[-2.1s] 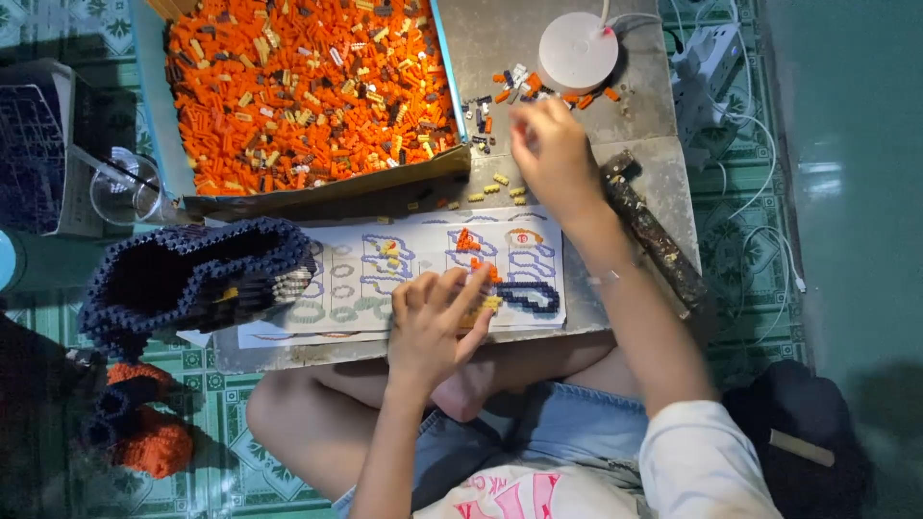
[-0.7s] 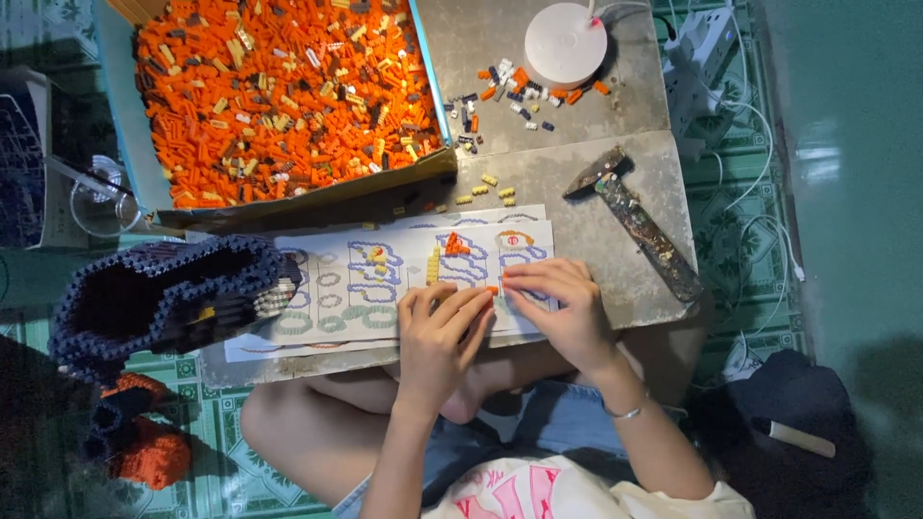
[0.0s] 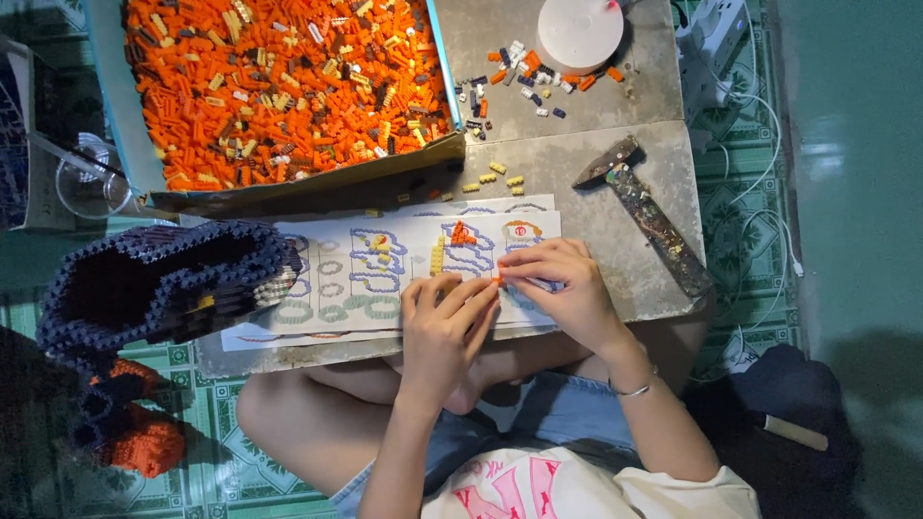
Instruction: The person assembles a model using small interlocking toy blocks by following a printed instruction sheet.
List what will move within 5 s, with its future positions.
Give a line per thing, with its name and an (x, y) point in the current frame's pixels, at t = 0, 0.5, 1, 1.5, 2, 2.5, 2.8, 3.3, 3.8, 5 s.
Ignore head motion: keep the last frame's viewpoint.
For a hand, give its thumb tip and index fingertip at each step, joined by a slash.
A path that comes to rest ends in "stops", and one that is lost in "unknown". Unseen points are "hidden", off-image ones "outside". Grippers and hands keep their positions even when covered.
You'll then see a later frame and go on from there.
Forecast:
orange, yellow and navy block assembly: (459, 291) (458, 291) (455, 291) (446, 291) (444, 290) (443, 290) (445, 289) (444, 287) (446, 290) (430, 294)
small orange block: (499, 281) (498, 280) (498, 282) (489, 287) (486, 287) (487, 286) (488, 286) (485, 285) (492, 285) (479, 297)
left hand: (495, 308)/(498, 290) (496, 306)/(499, 290) (491, 311)/(496, 293) (480, 317)/(489, 293) (478, 318)/(487, 293) (478, 318)/(487, 294) (477, 319)/(487, 293) (480, 317)/(489, 292) (496, 298)/(488, 284) (481, 311)/(476, 295)
right hand: (509, 280)/(501, 275) (506, 283)/(500, 277) (512, 277)/(506, 275) (507, 277)/(497, 283) (504, 280)/(494, 283) (508, 278)/(495, 283) (505, 283)/(496, 284) (504, 284)/(497, 285) (483, 118)/(479, 110) (498, 262)/(486, 252)

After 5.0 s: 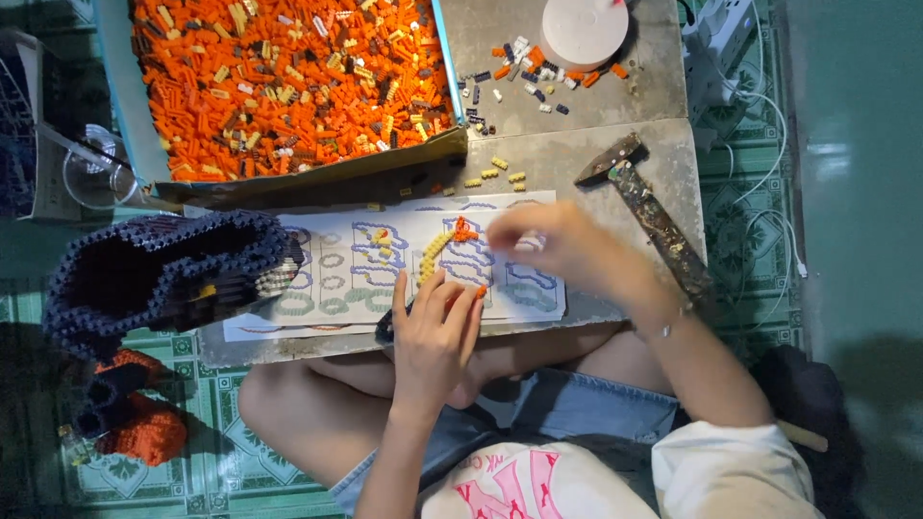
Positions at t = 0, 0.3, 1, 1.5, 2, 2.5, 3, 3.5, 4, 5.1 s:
orange, yellow and navy block assembly: (431, 288) (432, 288) (431, 290) (431, 290) (432, 290) (432, 292) (436, 290) (477, 306) (505, 300) (523, 284)
small orange block: hidden (483, 290) (482, 288) (482, 290) (483, 290) (482, 290) (492, 279) (485, 264) (481, 268) (467, 256)
left hand: (482, 307)/(477, 290) (480, 307)/(477, 292) (481, 308)/(478, 293) (481, 310)/(478, 293) (481, 309)/(478, 292) (481, 309)/(478, 292) (483, 310)/(482, 291) (493, 329)/(498, 296) (487, 335)/(494, 295) (488, 331)/(483, 315)
right hand: (499, 258)/(487, 247) (498, 290)/(489, 291) (500, 286)/(491, 285) (499, 287)/(488, 287) (500, 288)/(489, 287) (493, 290)/(486, 291) (508, 315)/(489, 289) (516, 307)/(489, 271) (497, 316)/(492, 258) (564, 318)/(563, 264)

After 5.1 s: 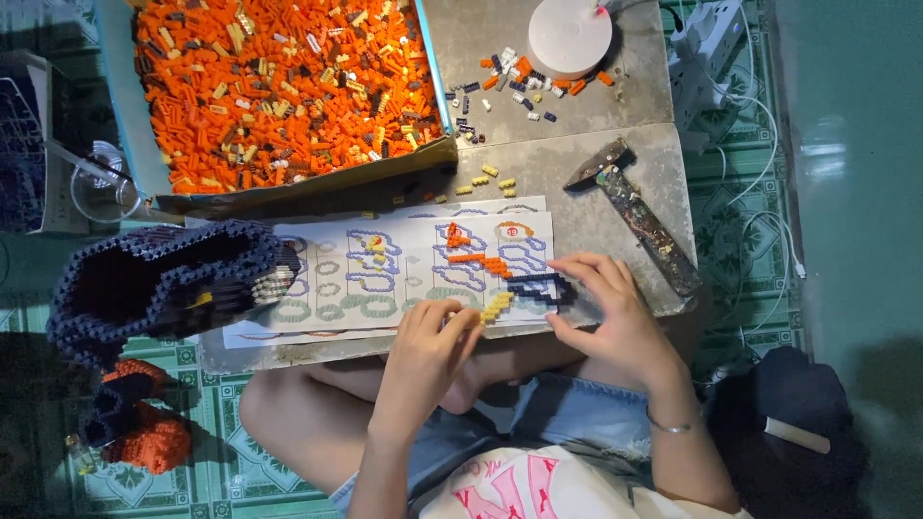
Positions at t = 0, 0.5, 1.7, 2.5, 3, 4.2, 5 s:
left hand: (478, 333)/(473, 317) (488, 324)/(484, 297) (506, 78)/(523, 58) (526, 99)/(535, 81) (448, 304)/(453, 292) (445, 280)/(446, 270) (448, 279)/(447, 270)
right hand: (553, 319)/(551, 266) (532, 301)/(535, 268) (538, 292)/(539, 267) (536, 290)/(538, 267) (542, 294)/(541, 270) (461, 277)/(458, 259) (467, 269)/(463, 258)

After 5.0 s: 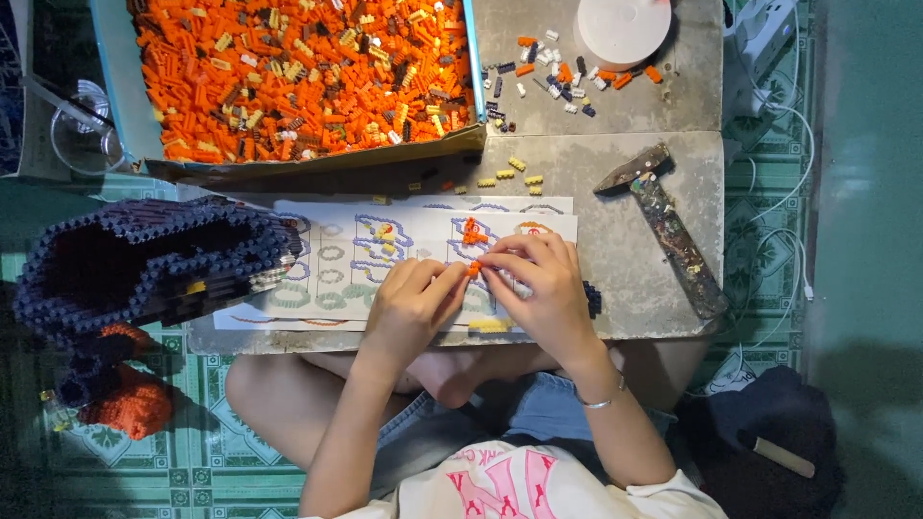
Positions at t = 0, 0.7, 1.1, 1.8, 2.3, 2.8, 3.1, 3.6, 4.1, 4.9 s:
right hand: (485, 272)/(482, 260) (480, 272)/(480, 264) (480, 266)/(480, 264) (612, 241)/(597, 233) (657, 105)/(634, 88) (585, 82)/(572, 71) (568, 74)/(561, 79) (563, 80)/(564, 92) (534, 217)/(535, 208) (536, 228)/(550, 204)

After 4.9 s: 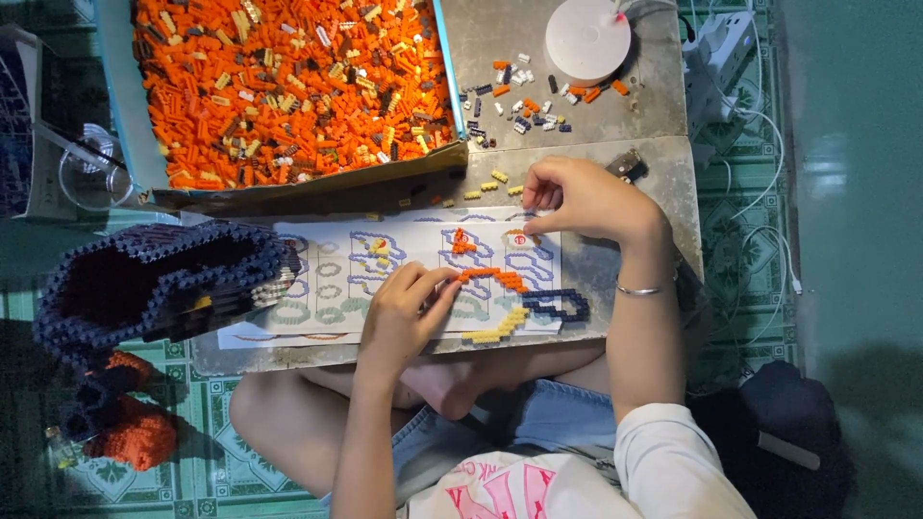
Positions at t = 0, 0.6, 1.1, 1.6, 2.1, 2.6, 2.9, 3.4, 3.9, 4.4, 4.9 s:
small orange block: (531, 105) (531, 105) (529, 104) (531, 97) (481, 202) (436, 298) (438, 295) (443, 291) stops
left hand: (457, 287)/(456, 279) (457, 287)/(456, 278) (456, 292)/(455, 276) (452, 292)/(449, 266) (413, 274)/(412, 259) (436, 308)/(432, 294) (439, 300)/(437, 297) (438, 295)/(439, 271) (437, 294)/(441, 290) stops
right hand: (522, 232)/(533, 209) (529, 184)/(532, 172) (530, 118)/(529, 112) (531, 104)/(526, 102) (444, 300)/(434, 286) (471, 294)/(466, 270) (469, 291)/(465, 273) (465, 291)/(462, 269) (461, 294)/(457, 277) stops

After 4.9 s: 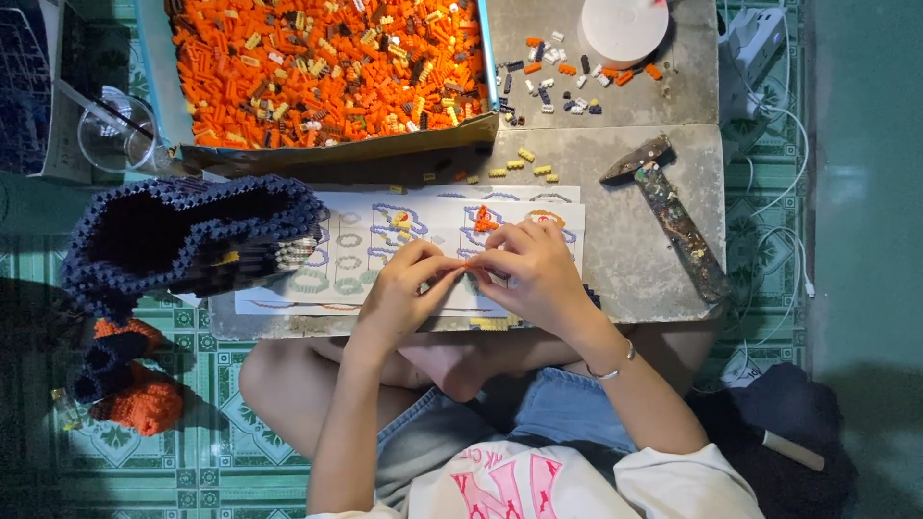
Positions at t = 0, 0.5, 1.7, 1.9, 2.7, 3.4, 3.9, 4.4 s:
orange, yellow and navy block assembly: (529, 291) (534, 292) (547, 284) (547, 284) (541, 288) stops
small orange block: (464, 267) (476, 261) (486, 255) stops
small orange block: (567, 69) (567, 69) (485, 254) (471, 284) (475, 278) (478, 276) (481, 269) (485, 262)
left hand: (458, 271)/(460, 269) (467, 268)/(469, 264) (437, 261)/(446, 241) (454, 287)/(456, 270) (469, 286)/(471, 276) (471, 279)/(471, 275) (473, 276)/(476, 268) (471, 271)/(477, 265)
right hand: (474, 274)/(474, 263) (492, 274)/(483, 251) (487, 303)/(479, 296) (476, 297)/(468, 285) (498, 275)/(495, 249) (494, 284)/(497, 259) (492, 277)/(497, 258) (491, 273)/(494, 258)

